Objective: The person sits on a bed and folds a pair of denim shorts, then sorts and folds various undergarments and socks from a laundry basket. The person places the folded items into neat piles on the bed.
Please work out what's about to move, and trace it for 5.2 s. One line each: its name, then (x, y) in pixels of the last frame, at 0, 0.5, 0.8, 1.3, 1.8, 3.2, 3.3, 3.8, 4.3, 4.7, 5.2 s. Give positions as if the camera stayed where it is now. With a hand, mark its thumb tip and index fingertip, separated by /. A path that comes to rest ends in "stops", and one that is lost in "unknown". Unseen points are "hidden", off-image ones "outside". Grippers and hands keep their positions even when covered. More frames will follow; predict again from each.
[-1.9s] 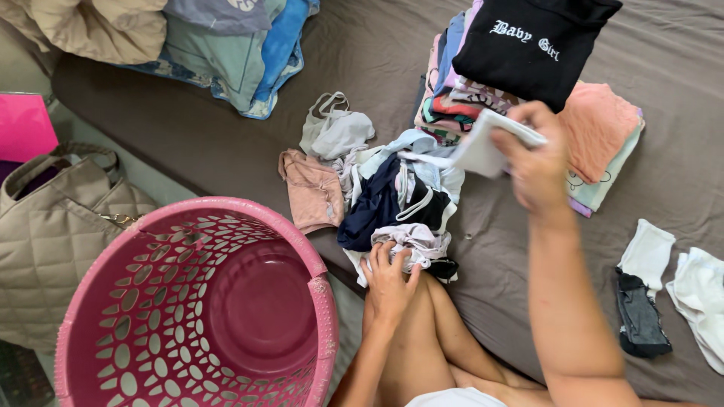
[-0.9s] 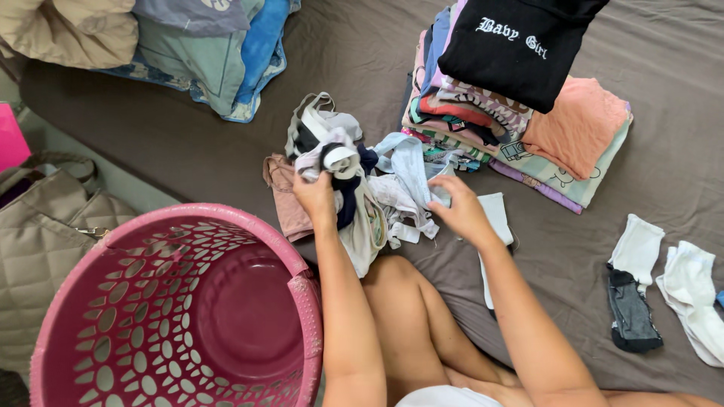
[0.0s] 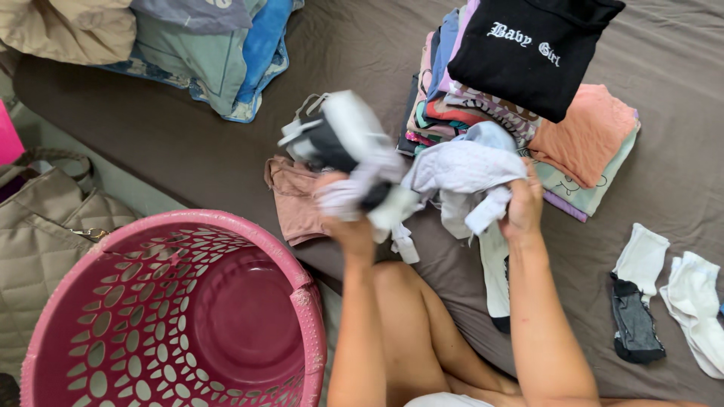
white sock with grey sole: (496, 271) (496, 271) (496, 271) (496, 271) (496, 271) (496, 271) (496, 271) (507, 243) (496, 260) (496, 259) (673, 276)
white sock with grey sole: hidden hidden hidden (415, 175) (553, 326) (519, 289) (521, 274) (522, 279) (504, 266) (508, 265) (710, 287)
light blue bra: (489, 141) (447, 159) (446, 166) (466, 195) stops
white dotted bra: (458, 170) (422, 175) (412, 179) (401, 177) (389, 175) stops
black bra with white band: (334, 138) (473, 195) (456, 204) (429, 197) stops
navy undergarment: (387, 199) (405, 200) (390, 202) (378, 212) (365, 222) stops
lavender undergarment: (353, 190) (421, 249) stops
left hand: (362, 181)/(356, 174) (373, 167)/(379, 163) (366, 144)/(365, 140) (390, 151)/(397, 137) (514, 302)/(521, 307) (492, 346)/(496, 352) (464, 314)/(467, 314) (491, 237)/(511, 251) (494, 231)/(490, 219) (492, 227)/(466, 193) (665, 229)/(679, 227)
right hand: (507, 169)/(510, 160) (457, 217)/(471, 200) (449, 228)/(464, 212) (439, 226)/(457, 180) (571, 343)/(571, 321) (515, 242)/(534, 231) (489, 289)/(511, 271) (537, 291)/(536, 294) (518, 293)/(518, 297) (501, 295)/(519, 293) (686, 350)/(691, 320)

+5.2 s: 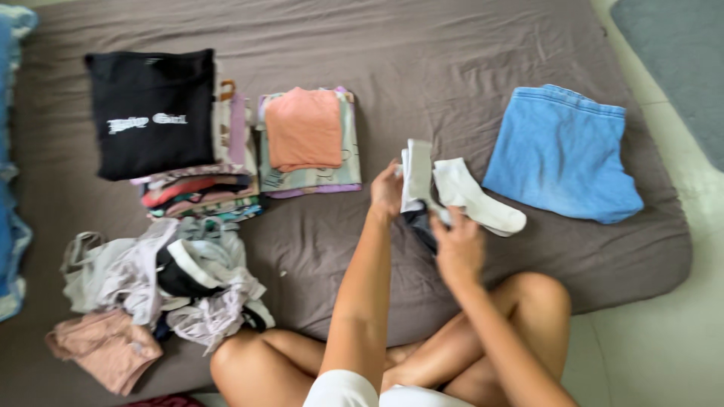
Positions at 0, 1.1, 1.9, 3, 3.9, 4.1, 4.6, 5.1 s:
white sock with grey sole: (422, 192) (424, 213) (421, 220) stops
light blue bra: (217, 246) (217, 246) (217, 246) (214, 245) (387, 302) (345, 301) (357, 309) (376, 294)
black bra with white band: (187, 269) (187, 269) (187, 269) (126, 339) (134, 343) stops
left hand: (395, 165)/(407, 155) (411, 213)/(401, 187) (402, 282)/(403, 258) (182, 338)/(106, 340) (351, 345)/(362, 346) (321, 293)/(346, 301) (351, 310)/(349, 302) (352, 285)/(343, 277)
right hand: (448, 241)/(436, 219) (475, 204)/(489, 199) (412, 243)/(419, 212) (208, 227)/(205, 228) (405, 229)/(395, 238) (394, 199)/(396, 201) (382, 278)/(365, 287) (390, 265)/(384, 246)

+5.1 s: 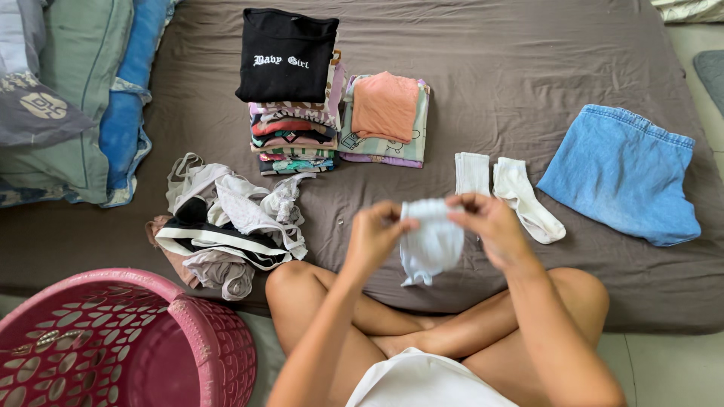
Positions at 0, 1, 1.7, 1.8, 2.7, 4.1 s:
white sock with grey sole: (477, 181) (477, 181) (477, 181) (477, 181) (481, 200) (377, 205)
white and dark grey socks: (466, 183) (466, 183) (466, 183) (466, 183) (473, 201) (375, 238)
light blue bra: (430, 240) (408, 222) (405, 211) (397, 165) (390, 220) (369, 201)
left hand: (417, 220)/(410, 212) (405, 264)/(394, 265) (406, 196)/(399, 188) (401, 185)/(397, 174) (395, 224)/(360, 213) (278, 214)/(251, 210)
right hand: (452, 212)/(450, 197) (409, 208)/(422, 200) (394, 173)/(393, 173) (398, 168)/(396, 162) (451, 211)/(464, 183) (370, 208)/(401, 181)

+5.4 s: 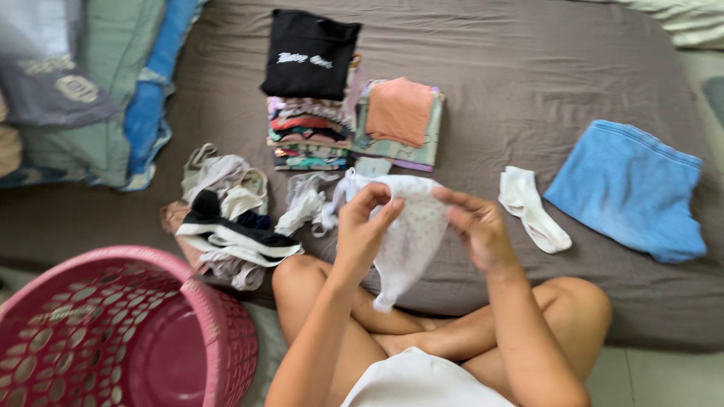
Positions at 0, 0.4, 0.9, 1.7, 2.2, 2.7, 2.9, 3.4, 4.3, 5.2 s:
white dotted bra: (405, 232) (509, 134) (458, 213) (491, 171) (467, 226) (460, 232) (462, 230) (466, 218) (460, 188) (533, 193)
left hand: (402, 205)/(395, 196) (466, 152)/(459, 138) (446, 242)/(441, 227) (454, 201)/(463, 192) (447, 267)/(439, 246) (443, 265)/(440, 249) (444, 267)/(441, 251) (431, 273)/(446, 247) (465, 198)/(456, 195) (440, 224)/(435, 210)
right hand: (448, 221)/(439, 197) (529, 152)/(535, 133) (471, 241)/(475, 231) (510, 207)/(519, 192) (489, 226)/(497, 223) (461, 213)/(463, 205) (476, 199)/(482, 195) (485, 234)/(462, 221) (472, 197)/(472, 202) (518, 195)/(540, 178)

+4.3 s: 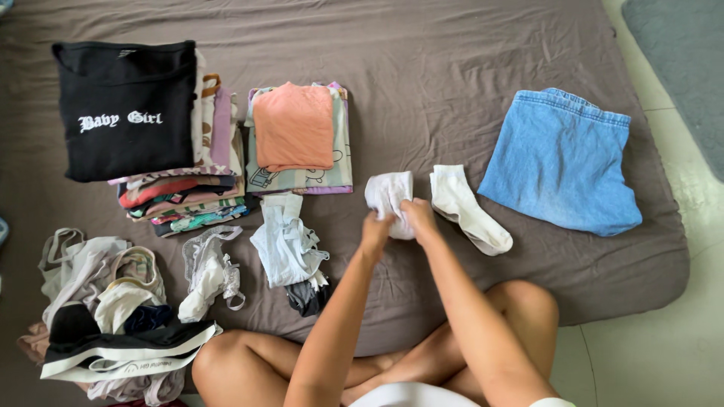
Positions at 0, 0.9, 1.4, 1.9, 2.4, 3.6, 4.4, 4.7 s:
white dotted bra: (390, 199) (467, 193) (469, 199) stops
light grey bralette: (81, 267) (81, 267) (81, 267) (81, 267) (81, 267) (196, 291) (451, 305) (385, 301)
black bra with white band: (122, 348) (122, 348) (129, 347) (143, 317) (131, 343) (131, 362) stops
left hand: (397, 212)/(388, 207) (375, 260)/(366, 241) (148, 351)/(96, 370) (142, 347)/(128, 342) (126, 331)/(46, 339) (174, 314)/(150, 308) (414, 304)/(411, 282) (357, 304)/(352, 293)
right hand: (405, 204)/(408, 207) (452, 198)/(471, 172) (215, 328)/(178, 303) (187, 335)/(180, 307) (99, 304)/(69, 280) (195, 271)/(191, 274) (448, 250)/(428, 236) (400, 291)/(402, 262)

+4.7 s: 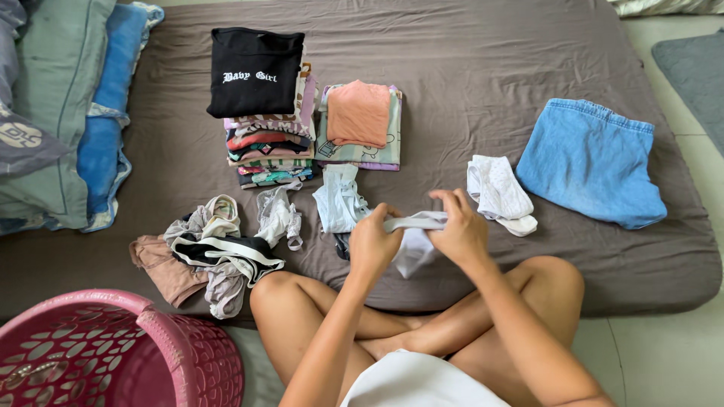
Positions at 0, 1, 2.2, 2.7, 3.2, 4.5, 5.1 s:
light grey bralette: (415, 235) (465, 300) (416, 221) (419, 220) (421, 240) (341, 256) (391, 256)
left hand: (395, 228)/(391, 220) (441, 334)/(465, 329) (367, 221)/(367, 201) (342, 208)/(350, 200) (336, 200)/(335, 201) (386, 229)/(386, 225) (415, 219)/(414, 219)
right hand: (429, 222)/(434, 198) (463, 218)/(452, 222) (482, 255)/(484, 251) (496, 226)/(498, 214) (503, 226)/(498, 217) (408, 250)/(397, 219) (423, 237)/(409, 221)

